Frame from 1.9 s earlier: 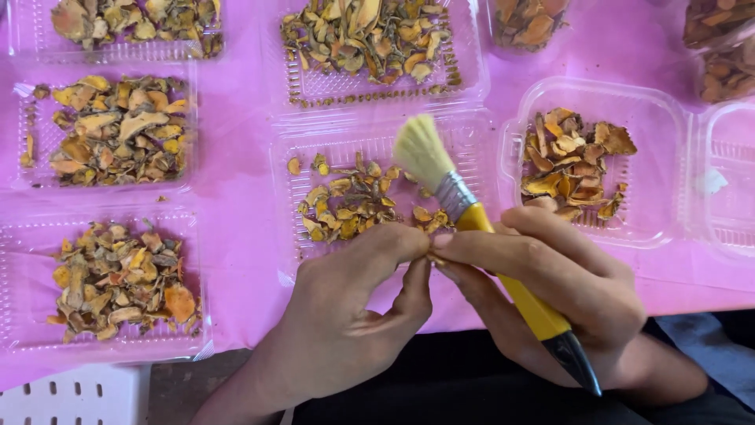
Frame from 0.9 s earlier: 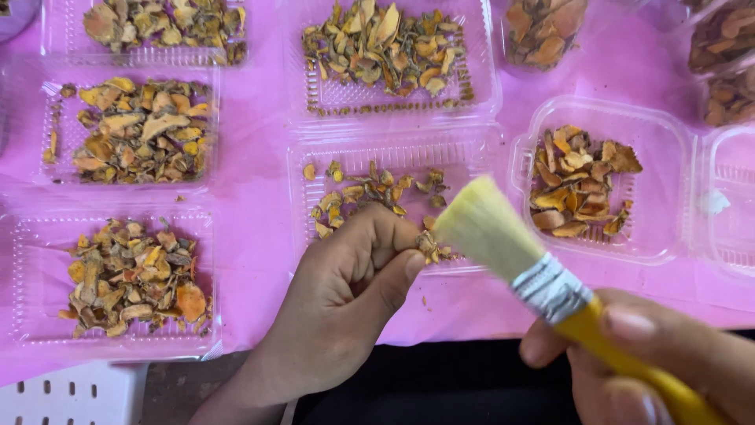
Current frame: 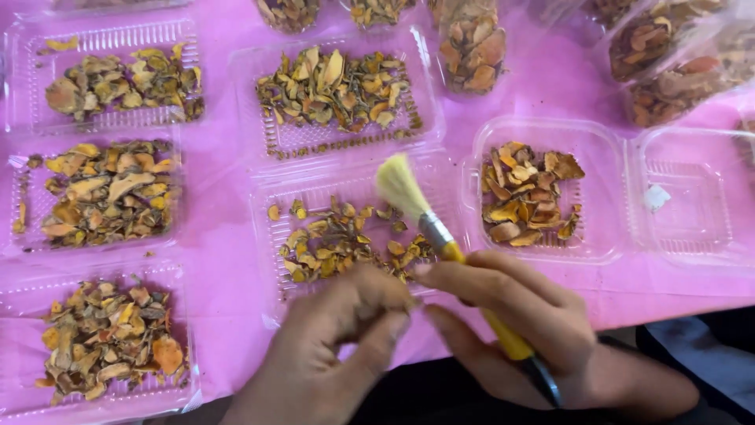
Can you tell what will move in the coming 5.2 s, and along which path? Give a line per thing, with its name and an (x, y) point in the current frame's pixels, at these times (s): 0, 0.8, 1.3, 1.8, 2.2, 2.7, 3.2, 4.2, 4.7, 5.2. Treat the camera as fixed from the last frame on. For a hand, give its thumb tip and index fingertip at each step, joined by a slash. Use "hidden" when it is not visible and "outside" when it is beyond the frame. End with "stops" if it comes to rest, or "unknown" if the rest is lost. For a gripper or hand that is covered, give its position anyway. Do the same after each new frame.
yellow-handled paintbrush: (461, 269) (508, 260) (537, 254) (447, 263) (434, 266) (451, 266) (447, 269) (437, 276) (426, 285) (506, 292)
orange dried slice: hidden hidden hidden (390, 273) (387, 276) (399, 294) (367, 278) (384, 292) (378, 295) (373, 288)
left hand: (399, 320)/(410, 319) (356, 279)/(345, 272) (352, 259)/(348, 264) (370, 289)/(381, 290) (375, 285)/(376, 291) (380, 298)/(390, 310) (355, 281)/(353, 295) (376, 303)/(380, 308) (353, 295)/(367, 306) (363, 289)/(362, 303)

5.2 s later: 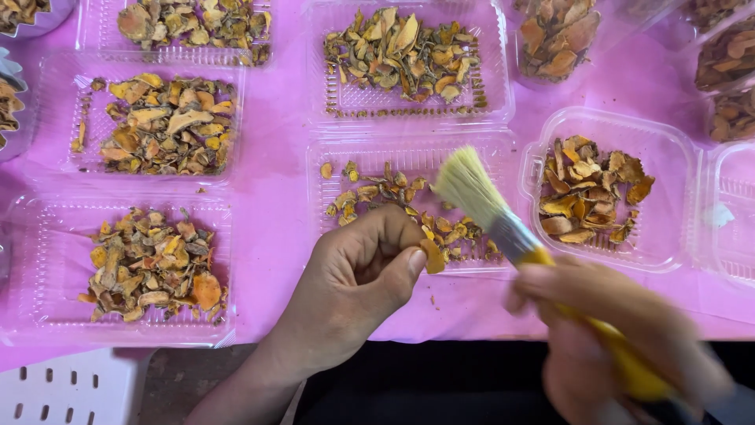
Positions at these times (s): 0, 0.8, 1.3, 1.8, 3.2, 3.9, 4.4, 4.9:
yellow-handled paintbrush: (554, 283) (557, 330) (523, 261) outside (531, 269) (528, 277) (559, 310) (548, 319)
orange dried slice: (432, 255) (423, 243) (468, 279) (666, 193) hidden hidden hidden hidden
tan-yellow dried slice: hidden hidden hidden hidden hidden (426, 235) (417, 218) (413, 217)
left hand: (422, 254)/(419, 268) (419, 247)/(421, 258) (457, 287)/(474, 279) (376, 225)/(365, 187) (383, 250)/(376, 260) (414, 229)/(413, 245) (416, 224)/(419, 232) (410, 227)/(419, 232)
right hand: (487, 279)/(525, 305) (584, 361)/(536, 325) (477, 295)/(494, 263) (661, 197)/(681, 188) (501, 296)/(492, 289) (537, 317)/(511, 272) (611, 361)/(544, 281) (592, 349)/(526, 295)

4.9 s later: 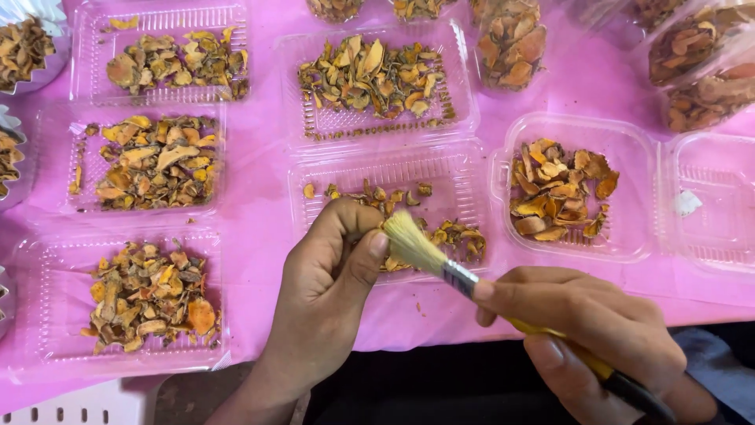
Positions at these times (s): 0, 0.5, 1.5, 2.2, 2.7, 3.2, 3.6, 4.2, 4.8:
yellow-handled paintbrush: (513, 314) (495, 254) (535, 314) (634, 186) (541, 225) (506, 246) (506, 248) (503, 252) (465, 236)
tan-yellow dried slice: (387, 229) (441, 269) (407, 242) hidden hidden hidden hidden hidden hidden
left hand: (384, 238)/(395, 242) (424, 279)/(431, 276) (402, 252)/(406, 266) (407, 275)/(405, 257) (363, 290)/(388, 269) (334, 244)/(357, 217) (347, 211)/(349, 206) (359, 238)/(371, 234) (416, 267)/(411, 268)
right hand: (552, 339)/(493, 293) (460, 279)/(468, 265) (605, 345)/(532, 313) (563, 210)/(587, 194) (514, 260)/(505, 238) (493, 279)/(479, 266) (493, 283)/(479, 265) (492, 285)/(476, 269) (434, 265)/(433, 241)

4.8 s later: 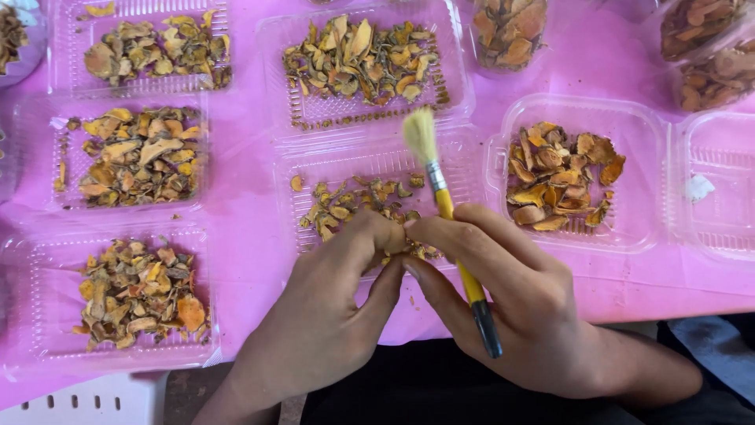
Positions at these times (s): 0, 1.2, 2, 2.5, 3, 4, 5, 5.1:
yellow-handled paintbrush: (451, 227) (548, 292) (494, 261) (599, 213) (539, 249) (504, 296) (445, 264) (488, 269)
small brown dried slice: (403, 251) (381, 239) (431, 283) hidden hidden hidden hidden hidden
thin pale dried slice: hidden hidden hidden hidden hidden (379, 237) (402, 268) (390, 253)
left hand: (402, 260)/(397, 261) (378, 249)/(369, 261) (412, 300)/(426, 285) (373, 230)/(381, 205) (358, 274)/(388, 248) (374, 252)/(383, 258) (392, 278)/(396, 283) (385, 272)/(383, 279)
right hand: (419, 258)/(417, 233) (566, 338)/(506, 289) (457, 285)/(460, 272) (538, 236)/(530, 214) (506, 262)/(506, 254) (536, 333)/(497, 280) (424, 277)/(420, 254) (463, 288)/(441, 251)

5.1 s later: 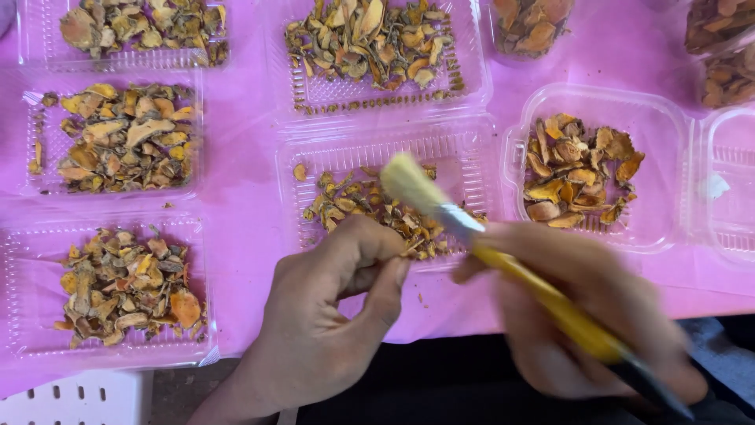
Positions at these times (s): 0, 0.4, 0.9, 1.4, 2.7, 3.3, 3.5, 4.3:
yellow-handled paintbrush: (519, 274) (543, 316) (495, 255) (664, 190) (557, 320) (512, 229) (491, 243) (491, 245)
thin pale dried slice: (409, 253) (388, 236) (420, 262) hidden hidden hidden hidden hidden
small yellow-brown dried slice: hidden hidden hidden hidden (407, 232) (439, 261) (441, 260) (437, 265)
left hand: (404, 272)/(402, 281) (387, 252)/(386, 270) (404, 275)/(418, 274) (328, 271)/(376, 219) (403, 242)/(400, 263) (428, 271)/(423, 281) (436, 283)/(440, 285) (421, 275)/(430, 289)
right hand: (490, 293)/(468, 253) (581, 357)/(533, 299) (477, 270)/(486, 260) (619, 212)/(633, 182) (616, 341)/(557, 307) (496, 263)/(488, 255) (475, 269)/(466, 258) (457, 302)/(457, 275)

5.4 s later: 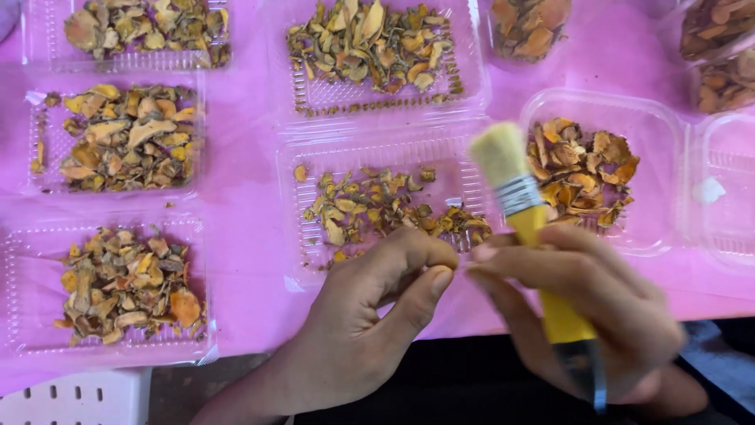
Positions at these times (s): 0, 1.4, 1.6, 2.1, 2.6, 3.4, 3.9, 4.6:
yellow-handled paintbrush: (539, 250) (567, 249) (546, 226) (516, 233) (558, 300) (581, 229) (530, 262) (539, 266)
yellow dried slice: hidden (417, 228) (459, 242) (455, 271) (409, 232) (429, 251) (446, 272) (436, 263)
left hand: (439, 278)/(455, 273) (405, 244)/(409, 246) (443, 259)/(456, 252) (445, 281)/(464, 271) (399, 249)/(399, 261) (416, 263)/(427, 254) (430, 289)/(438, 286) (423, 281)/(435, 287)
right hand: (484, 266)/(498, 256) (515, 284)/(523, 257) (477, 267)/(489, 231) (461, 287)/(467, 271) (618, 375)/(554, 289) (590, 279)/(544, 263) (465, 287)/(476, 274) (529, 347)/(516, 328)

